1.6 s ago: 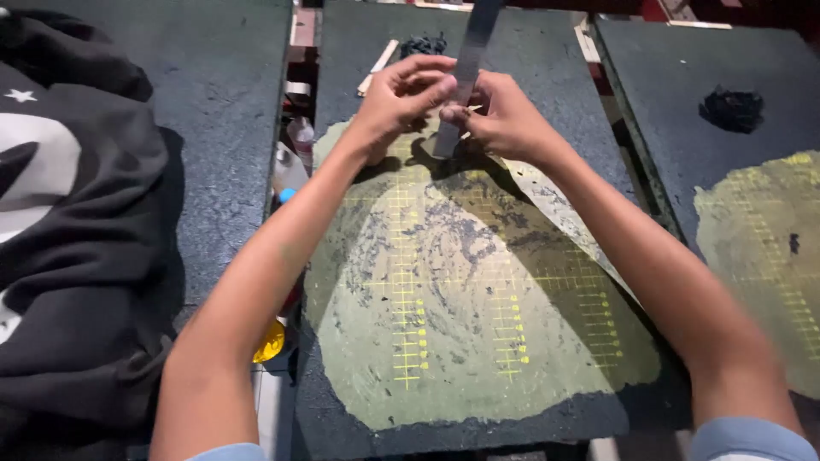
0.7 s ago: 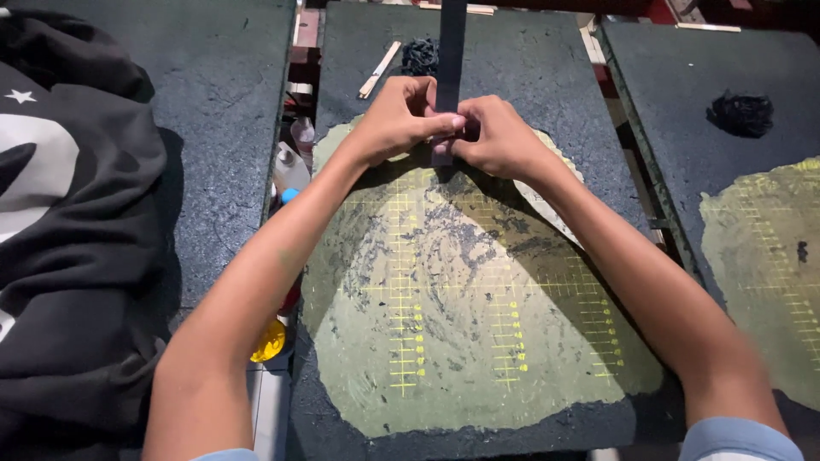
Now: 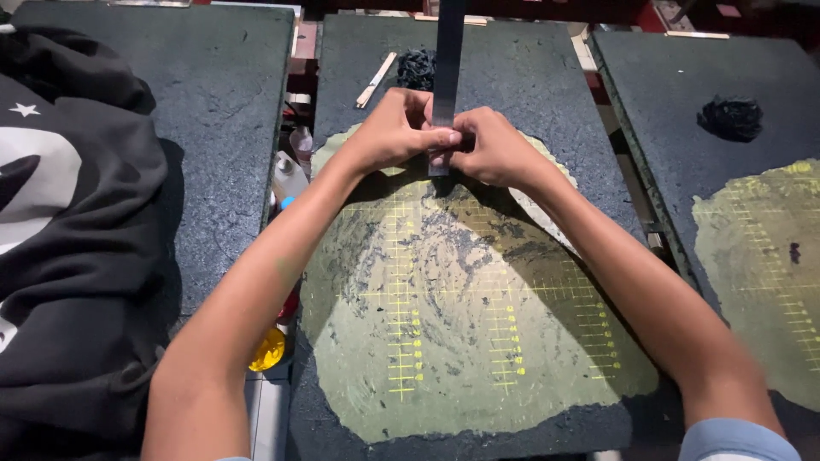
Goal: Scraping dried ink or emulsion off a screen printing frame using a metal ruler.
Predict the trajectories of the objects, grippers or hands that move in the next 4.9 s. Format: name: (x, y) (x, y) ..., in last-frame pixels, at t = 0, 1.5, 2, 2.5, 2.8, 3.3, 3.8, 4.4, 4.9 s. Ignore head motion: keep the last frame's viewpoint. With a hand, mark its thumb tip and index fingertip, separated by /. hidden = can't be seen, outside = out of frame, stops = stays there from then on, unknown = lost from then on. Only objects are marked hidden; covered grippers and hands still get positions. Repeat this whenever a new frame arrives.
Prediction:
left hand: (461, 145)/(437, 135) (453, 153)/(425, 144) (450, 160)/(442, 153) (453, 140)/(426, 136) (451, 153)/(425, 147) (447, 162)/(425, 154) (458, 151)/(444, 139) (451, 162)/(442, 150) (448, 140)/(431, 131)
right hand: (441, 165)/(449, 159) (440, 163)/(440, 170) (434, 169)/(436, 174) (438, 157)/(437, 158) (442, 164)/(438, 172) (432, 168)/(436, 176) (441, 158)/(445, 160) (443, 174)/(452, 177) (442, 153)/(455, 161)

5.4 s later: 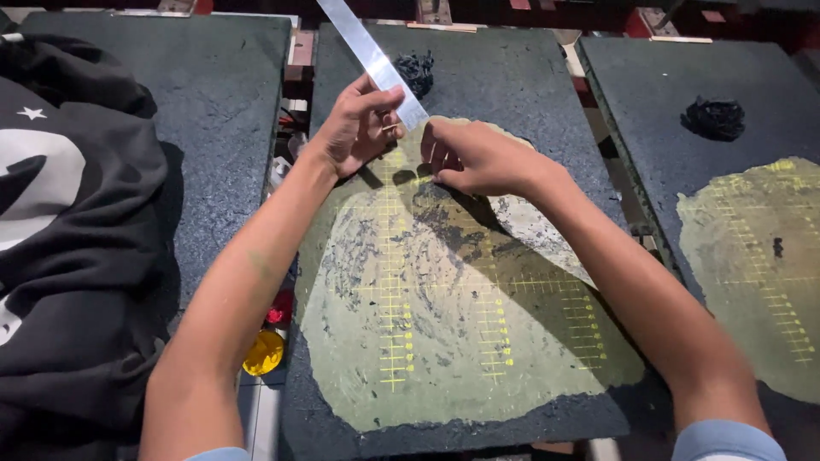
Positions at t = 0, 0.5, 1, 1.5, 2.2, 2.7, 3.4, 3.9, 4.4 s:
left hand: (404, 97)/(394, 86) (400, 91)/(386, 88) (397, 85)/(387, 84) (399, 87)/(391, 83) (403, 94)/(392, 89) (394, 83)/(379, 90) (395, 83)/(383, 88) (398, 85)/(385, 90) (401, 88)/(388, 91)
right hand: (437, 178)/(432, 161) (443, 180)/(422, 169) (438, 170)/(424, 164) (436, 172)/(426, 143) (428, 175)/(432, 146) (444, 175)/(415, 156) (439, 176)/(434, 158) (443, 179)/(423, 166) (431, 185)/(423, 173)

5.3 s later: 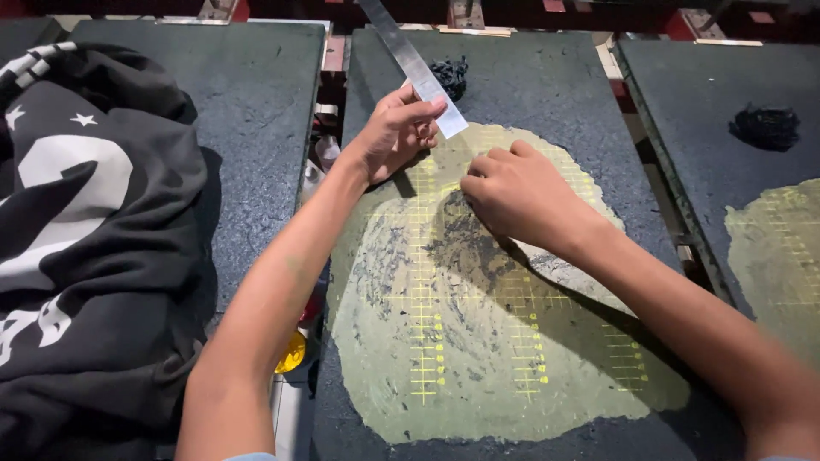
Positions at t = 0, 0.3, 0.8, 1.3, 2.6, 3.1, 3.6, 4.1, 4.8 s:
right hand: (484, 189)/(487, 198) (467, 185)/(462, 166) (474, 186)/(459, 184) (484, 175)/(486, 136) (482, 178)/(474, 155) (471, 186)/(485, 130) (478, 183)/(476, 147) (476, 187)/(469, 167) (477, 183)/(479, 154)

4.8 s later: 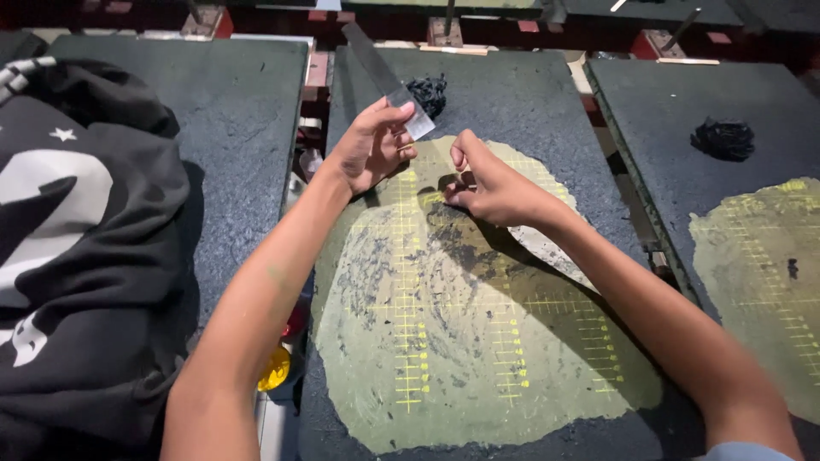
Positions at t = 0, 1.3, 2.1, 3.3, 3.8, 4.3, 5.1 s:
right hand: (456, 195)/(457, 167) (465, 210)/(422, 195) (442, 206)/(441, 190) (449, 204)/(444, 190) (452, 207)/(441, 199) (452, 202)/(446, 193) (453, 198)/(438, 191)

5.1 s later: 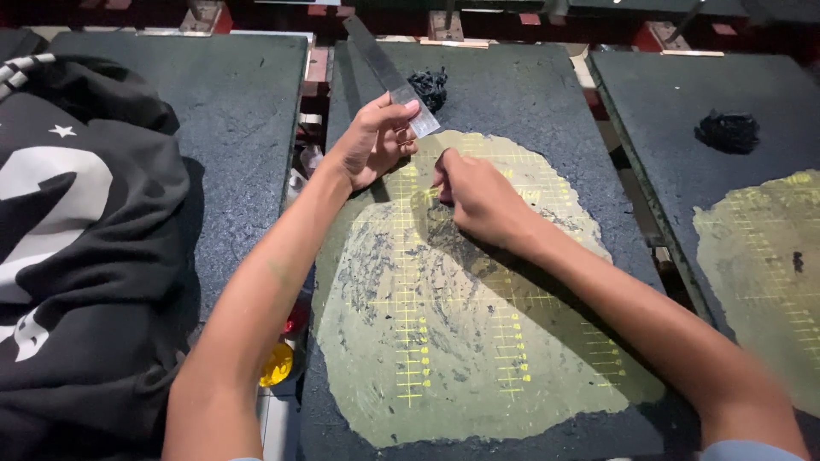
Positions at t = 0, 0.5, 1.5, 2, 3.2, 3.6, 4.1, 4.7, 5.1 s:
left hand: (419, 107)/(410, 105) (418, 109)/(409, 105) (419, 106)/(413, 103) (420, 106)/(411, 104) (419, 107)/(410, 105) (422, 110)/(412, 108) (422, 109)/(414, 108) (426, 114)/(405, 113) (437, 124)/(437, 119)
right hand: (455, 192)/(439, 185) (458, 193)/(445, 177) (459, 193)/(451, 187) (449, 180)/(449, 163) (446, 185)/(447, 185) (474, 132)/(477, 153) (561, 105)/(569, 99) (621, 88)/(627, 97) (570, 93)/(610, 61)

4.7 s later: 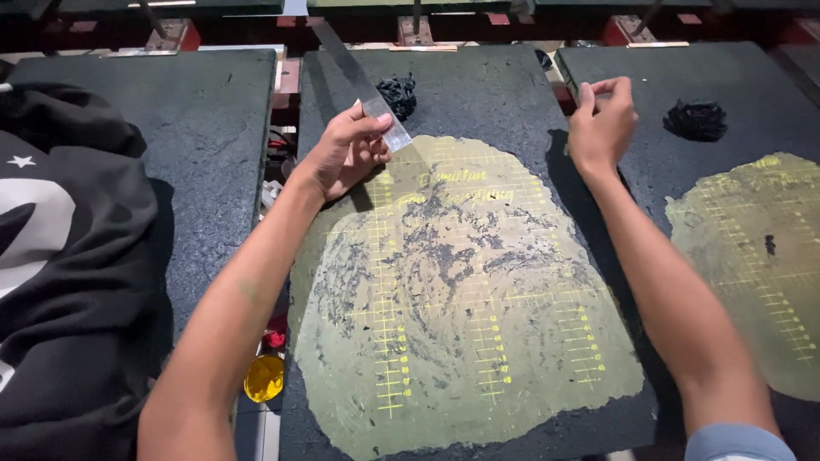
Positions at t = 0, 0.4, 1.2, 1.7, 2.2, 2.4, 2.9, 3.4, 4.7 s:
metal ruler: (360, 85) (362, 74) (473, 270) (505, 225) (473, 181) (453, 201) (465, 26) (482, 123) (485, 157)
left hand: (392, 122)/(372, 122) (405, 131)/(406, 126) (438, 170)/(442, 163) (444, 175)/(446, 154) (431, 147)/(438, 144) (429, 152)/(444, 146) (429, 121)/(434, 124) (445, 148)/(446, 151) (450, 143)/(451, 160)
right hand: (587, 84)/(593, 93) (537, 92)/(573, 59) (460, 156)/(455, 160) (457, 165)/(463, 160) (463, 139)/(467, 151) (454, 146)/(459, 161) (465, 124)/(467, 138) (467, 146)/(477, 150) (466, 132)/(470, 150)

